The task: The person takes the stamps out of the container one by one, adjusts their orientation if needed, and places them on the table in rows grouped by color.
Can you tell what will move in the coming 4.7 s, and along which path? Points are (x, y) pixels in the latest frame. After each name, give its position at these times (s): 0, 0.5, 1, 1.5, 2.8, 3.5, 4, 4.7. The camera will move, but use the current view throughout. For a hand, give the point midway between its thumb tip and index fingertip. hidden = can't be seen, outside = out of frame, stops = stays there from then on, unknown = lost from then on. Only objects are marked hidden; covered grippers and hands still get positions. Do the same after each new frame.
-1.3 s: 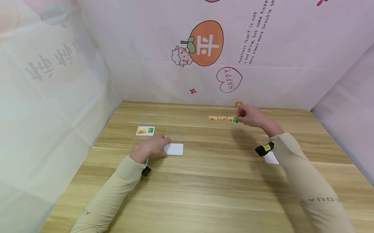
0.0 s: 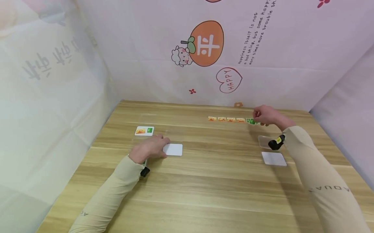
green stamp: (252, 122) (259, 122) (264, 122) (267, 124) (267, 124) (266, 123) hidden hidden
right hand: (258, 120) (264, 121) (269, 121) stops

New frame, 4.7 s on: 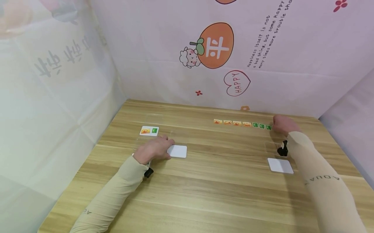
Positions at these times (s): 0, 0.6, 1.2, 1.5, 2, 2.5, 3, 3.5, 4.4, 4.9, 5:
left hand: (176, 152) (176, 152) (176, 152) (175, 151) (175, 152) (161, 148) (153, 147) (147, 151) (143, 160) stops
right hand: (278, 127) (277, 127) (273, 125) (265, 121) (256, 121) (245, 127) (232, 129) (221, 131) (206, 137) (196, 138) (195, 139)

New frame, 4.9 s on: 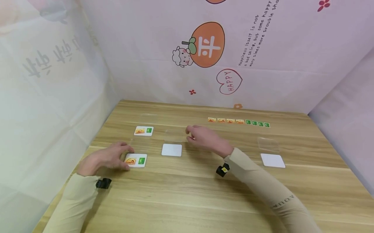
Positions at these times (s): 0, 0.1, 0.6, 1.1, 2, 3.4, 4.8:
right hand: (191, 136) (189, 137) (183, 139) (175, 140) (157, 150) (143, 159) (137, 160)

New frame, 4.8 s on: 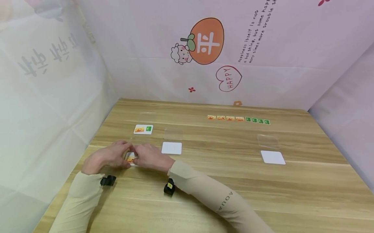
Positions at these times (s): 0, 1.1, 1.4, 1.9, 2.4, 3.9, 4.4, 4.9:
orange-yellow stamp: (131, 160) (132, 157) (134, 155) (138, 150) (145, 144) (161, 134) (167, 130) (173, 128)
right hand: (137, 159) (141, 156) (143, 155) (148, 149) (153, 144) (169, 132) (175, 129) (180, 126)

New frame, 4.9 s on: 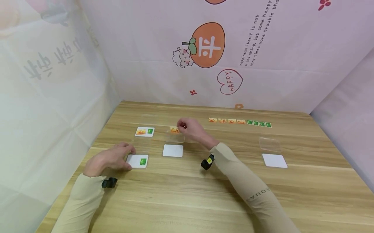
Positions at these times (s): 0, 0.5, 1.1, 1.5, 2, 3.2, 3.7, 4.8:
orange-yellow stamp: (175, 130) (181, 127) (187, 124) (190, 122) (194, 121) (201, 119) stops
right hand: (182, 128) (188, 125) (194, 121) (198, 120) (201, 118) (208, 116) (211, 117) (211, 117)

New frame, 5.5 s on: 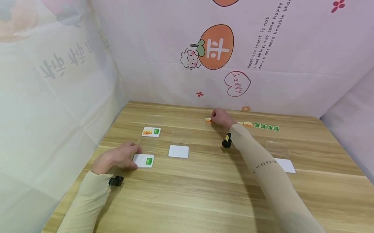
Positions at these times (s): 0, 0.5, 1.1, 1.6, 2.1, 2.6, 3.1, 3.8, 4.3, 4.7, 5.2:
right hand: (216, 119) (217, 119) (217, 118) (219, 117) (216, 117) (212, 118) (207, 120) (201, 123) (195, 127) (191, 130) (184, 135)

